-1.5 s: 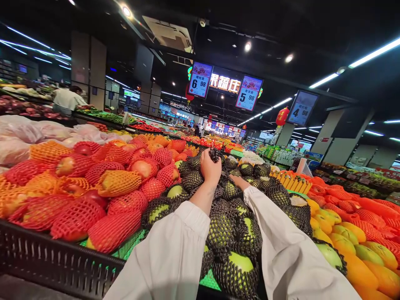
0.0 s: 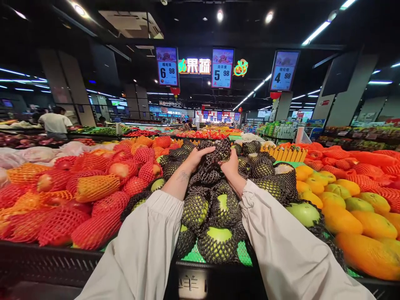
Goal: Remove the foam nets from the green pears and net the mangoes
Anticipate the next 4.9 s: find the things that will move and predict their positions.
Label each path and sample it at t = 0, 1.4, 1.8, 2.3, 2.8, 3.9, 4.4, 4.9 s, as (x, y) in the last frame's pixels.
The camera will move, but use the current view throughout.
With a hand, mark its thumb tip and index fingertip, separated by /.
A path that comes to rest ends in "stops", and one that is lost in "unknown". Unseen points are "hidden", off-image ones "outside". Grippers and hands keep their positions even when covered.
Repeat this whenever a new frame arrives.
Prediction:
green pear in black netting: (224, 150) (211, 150) (213, 151) (217, 151) (218, 149) (219, 150) (222, 150) (225, 151)
black foam net: (206, 148) (199, 142) (200, 146) (203, 146) (203, 146) (202, 145) (206, 147) (205, 146)
left hand: (217, 148)/(216, 149) (210, 141)/(214, 147) (213, 143)/(217, 147) (215, 148)/(219, 151) (218, 149)/(219, 149) (216, 147)/(214, 144) (219, 150)/(216, 151) (217, 148)/(214, 152)
right hand: (215, 158)/(224, 149) (213, 151)/(217, 155) (218, 148)/(219, 143) (227, 147)/(227, 147) (224, 151)/(223, 142) (218, 148)/(221, 144) (216, 152)/(227, 150) (222, 154)/(234, 141)

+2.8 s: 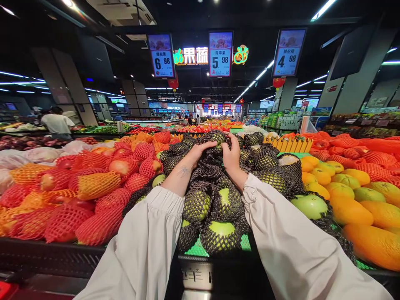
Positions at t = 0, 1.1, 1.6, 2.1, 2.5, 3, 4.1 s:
green pear in black netting: (218, 142) (220, 143) (222, 143) (226, 143) (226, 143) (225, 146) (215, 146)
left hand: (218, 142)/(219, 142) (216, 140)/(214, 137) (220, 143)/(216, 144) (217, 140)/(214, 146) (219, 143)/(212, 145) (219, 146)/(215, 146) (211, 139)/(206, 137)
right hand: (225, 143)/(223, 135) (218, 141)/(222, 136) (217, 146)/(228, 142) (222, 147)/(235, 133) (219, 148)/(233, 135) (230, 144)/(241, 146) (203, 157)/(219, 136)

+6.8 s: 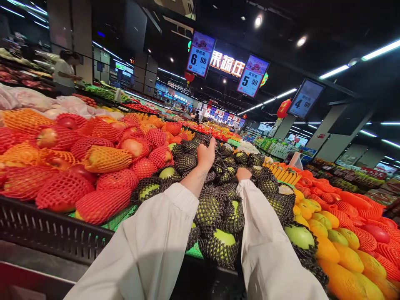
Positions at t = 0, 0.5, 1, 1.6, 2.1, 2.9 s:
green pear: hidden hidden (241, 167) (248, 169) (239, 152) (231, 159)
right hand: (233, 176)/(238, 175) (237, 174)/(238, 172) (232, 166)/(228, 165) (241, 163)/(238, 151) (249, 148)/(242, 149) (239, 153)/(231, 152)

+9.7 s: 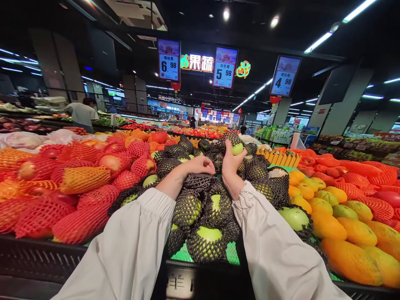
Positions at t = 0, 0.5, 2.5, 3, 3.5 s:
black foam net: (233, 142) (241, 131) hidden hidden hidden
green pear: (236, 147) (245, 127) hidden hidden hidden
black foam net: hidden hidden (196, 158) (201, 156) (209, 171)
green pear: hidden hidden hidden (217, 127) (229, 149)
left hand: (218, 173)/(214, 170) (169, 140)/(174, 140) (169, 131)/(185, 138) (188, 133)/(194, 140) (212, 162)/(207, 159)
right hand: (228, 139)/(239, 142) (230, 129)/(245, 124) unknown

